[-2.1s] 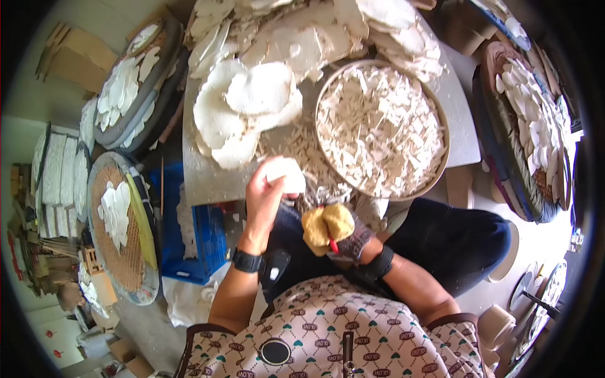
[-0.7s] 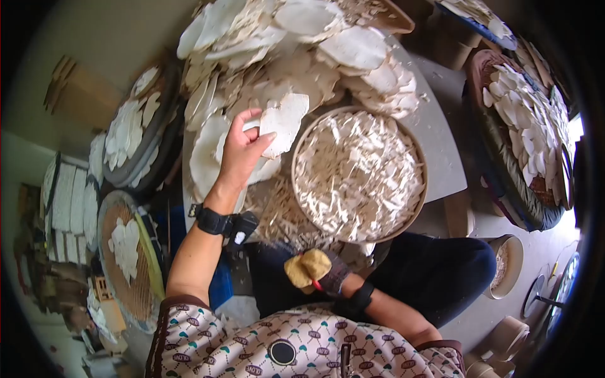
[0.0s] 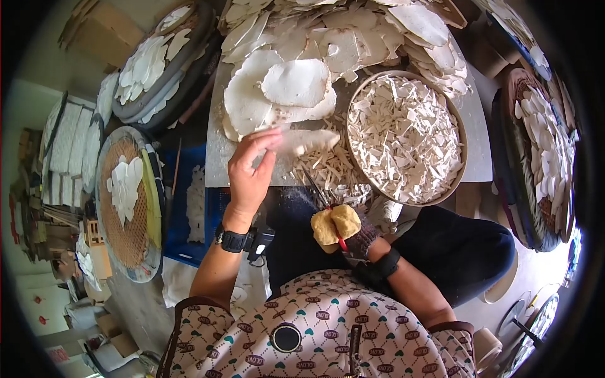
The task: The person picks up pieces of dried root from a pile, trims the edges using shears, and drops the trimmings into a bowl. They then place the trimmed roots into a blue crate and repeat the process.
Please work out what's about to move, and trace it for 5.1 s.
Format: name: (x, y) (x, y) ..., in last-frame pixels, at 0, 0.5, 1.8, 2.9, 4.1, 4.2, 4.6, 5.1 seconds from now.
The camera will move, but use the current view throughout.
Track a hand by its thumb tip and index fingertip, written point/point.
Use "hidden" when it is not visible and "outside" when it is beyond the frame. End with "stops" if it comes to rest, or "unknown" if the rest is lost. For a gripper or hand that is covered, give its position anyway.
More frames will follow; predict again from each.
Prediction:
shears with yellow padded handles: (329, 208) (327, 200) (323, 196) (332, 194) (298, 244) (297, 257) (315, 248) (323, 236)
oblong white root slice: (304, 142) (307, 157) (289, 159) (302, 173) hidden hidden hidden hidden
small white root offcut: hidden hidden (330, 152) (330, 152) (330, 152) (330, 152) (317, 128) (292, 124)
left hand: (270, 148)/(276, 137) (295, 170)/(290, 151) (291, 162)/(283, 147) (306, 175)/(302, 161) (232, 157)/(230, 146) (291, 153)/(289, 141) (310, 135)/(309, 130) (284, 127)/(287, 125)
right hand: (324, 227)/(323, 218) (329, 209)/(320, 207) (314, 213)/(310, 207) (322, 218)/(319, 210) (310, 266)/(301, 245) (311, 272)/(301, 253) (323, 264)/(317, 245) (326, 258)/(322, 237)

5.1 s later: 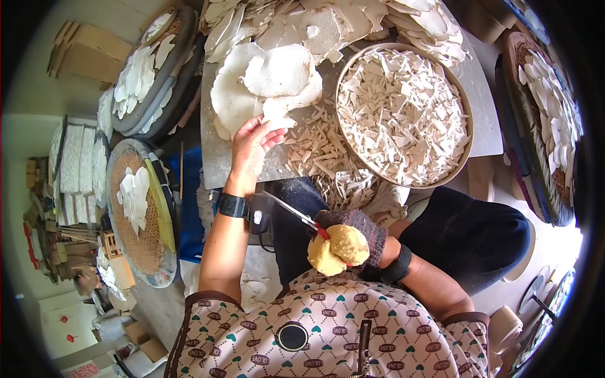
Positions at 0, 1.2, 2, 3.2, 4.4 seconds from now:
shears with yellow padded handles: (320, 231) (332, 210) (333, 197) (329, 200) (332, 207)
bunch of broad root slices: hidden hidden outside (298, 60) (298, 60)
large oval white root slice: hidden hidden hidden (264, 75) (245, 146)
left hand: (269, 120)/(273, 117) (229, 162)/(231, 153) outside (243, 86)/(227, 72) (209, 152)/(220, 150)
right hand: (324, 254)/(320, 231) (338, 238)/(330, 216) (338, 221)/(331, 201) (333, 222)/(326, 209) (335, 226)/(329, 212)

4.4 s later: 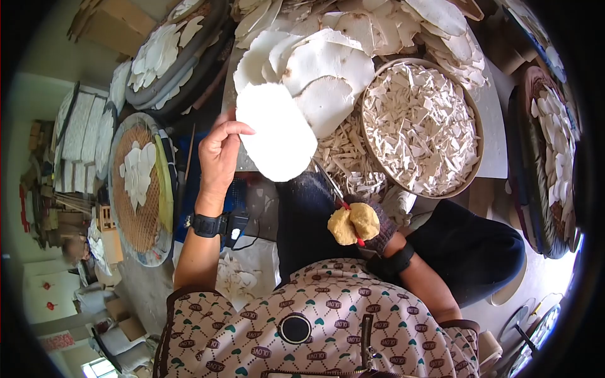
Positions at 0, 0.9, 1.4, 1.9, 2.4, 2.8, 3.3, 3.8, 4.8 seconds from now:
shears with yellow padded handles: (344, 204) (351, 198) (356, 199) (359, 197) (365, 196) (360, 203) (365, 195) (365, 187) (381, 177)
large oval white root slice: (276, 131) (294, 131) (324, 129) (339, 131) (344, 130) (327, 136) (296, 71) (339, 115) (342, 91)
left hand: (239, 131)/(251, 131) (263, 134)/(257, 115) (314, 140)/(296, 100) (329, 140)/(318, 95) (338, 139)/(326, 96) (323, 92)/(325, 79) (270, 69)/(275, 63) (324, 133)/(310, 101) (327, 102)/(320, 68)
right hand: (345, 223)/(340, 210) (349, 217)/(341, 205) (366, 219)/(351, 206) (357, 229)/(347, 211) (368, 215)/(354, 207) (363, 224)/(351, 213) (366, 224)/(358, 208) (370, 208)/(359, 194) (375, 193)/(369, 188)

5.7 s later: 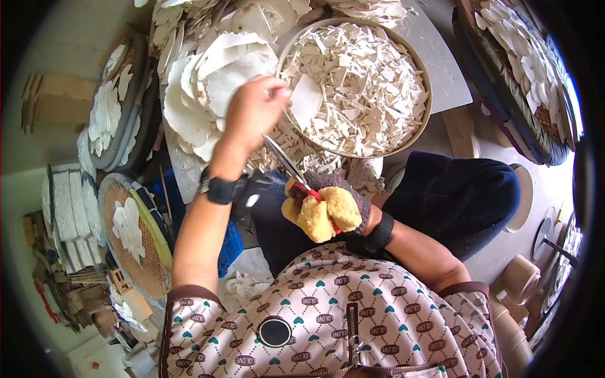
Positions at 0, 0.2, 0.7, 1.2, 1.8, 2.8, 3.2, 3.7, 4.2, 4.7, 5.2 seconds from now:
shears with yellow padded handles: (308, 190) (315, 199) (320, 164) (309, 170) (312, 172) (312, 175) (312, 175) (307, 182) (305, 184) (304, 194) (306, 182)
large oval white root slice: (238, 80) (238, 80) (238, 80) (238, 80) (238, 80) (238, 80) (238, 80) (238, 80) (238, 80) (241, 88) (246, 93)
angular white root piece: (304, 100) (308, 94) (261, 121) (259, 136) (270, 139) (275, 151) (272, 162) (251, 151) (171, 208) hidden hidden
left hand: (277, 97)/(275, 78) (305, 104)/(294, 87) (261, 129)/(243, 115) (262, 142)/(233, 125) (269, 143)/(249, 121) (272, 154)/(267, 129) (270, 162)/(272, 138) (248, 152)/(232, 137) (168, 202)/(155, 190) (227, 117)/(224, 120) (215, 119)/(206, 107)
right hand: (308, 209)/(296, 197) (307, 206)/(297, 198) (319, 185)/(310, 179) (304, 194)/(296, 190) (308, 196)/(301, 188) (307, 201)/(300, 192) (308, 197)/(304, 191) (309, 197)/(299, 195) (307, 208)/(299, 197) (312, 219)/(303, 204) (313, 199)/(301, 195)

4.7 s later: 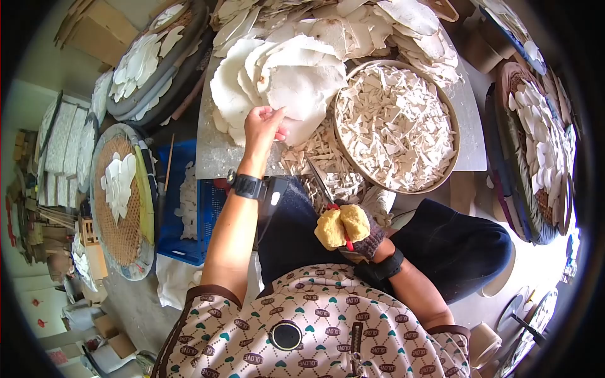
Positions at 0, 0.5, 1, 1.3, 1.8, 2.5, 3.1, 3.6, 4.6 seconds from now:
shears with yellow padded handles: (334, 206) (339, 195) (342, 192) (346, 191) (354, 189) (358, 189) (355, 185) (341, 195) (340, 191)
large oval white root slice: (302, 90) (314, 96) (340, 140) (345, 141) (343, 103) (356, 130) (361, 128) stops
narrow white root piece: hidden hidden hidden hidden hidden hidden (325, 153) (307, 144) (324, 164)
left hand: (283, 110)/(276, 112) (282, 106)/(275, 92) (314, 142)/(306, 117) (320, 139)/(314, 115) (326, 122)/(333, 120) (328, 141)/(336, 136) (318, 155)/(307, 137) (302, 144)/(293, 128) (319, 156)/(320, 141)
right hand: (334, 230)/(329, 214) (341, 213)/(330, 206) (340, 218)/(332, 201) (341, 216)/(333, 201) (364, 192)/(348, 192) (355, 208)/(347, 196) (349, 207)/(342, 195) (334, 214)/(326, 208) (330, 216)/(326, 204)

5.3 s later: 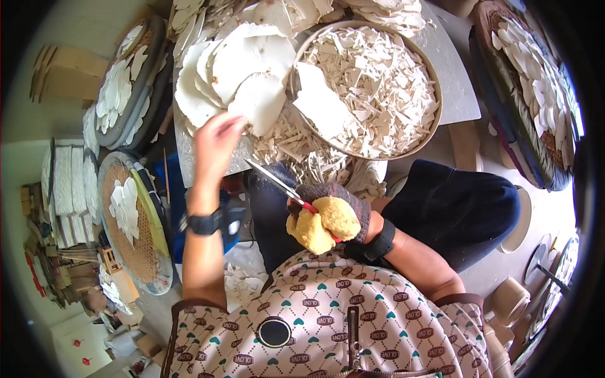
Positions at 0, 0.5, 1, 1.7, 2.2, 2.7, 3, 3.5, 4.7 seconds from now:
shears with yellow padded handles: (307, 206) (313, 207) (306, 198) (308, 200) (317, 185) (321, 174) (321, 176) (320, 176) (316, 178)
large oval white root slice: (320, 100) (274, 101) hidden hidden hidden hidden hidden hidden hidden
rounded brown-edged root slice: (258, 101) (258, 101) (258, 101) (253, 106) (236, 110) (249, 131) (248, 137) (243, 136) (279, 143)
left hand: (241, 126)/(240, 116) (260, 107)/(262, 97) (205, 253)/(200, 246) (230, 110)/(230, 108) (219, 129)/(220, 111) (230, 147)/(230, 137) (226, 149)/(235, 146) (221, 152)/(232, 148) (247, 156)/(259, 134)
right hand: (308, 224)/(296, 209) (310, 230)/(302, 215) (305, 226)/(294, 208) (309, 218)/(299, 210) (319, 224)/(308, 197) (328, 201)/(318, 185) (324, 204)/(317, 187) (321, 212)/(312, 185) (332, 173)/(310, 169)

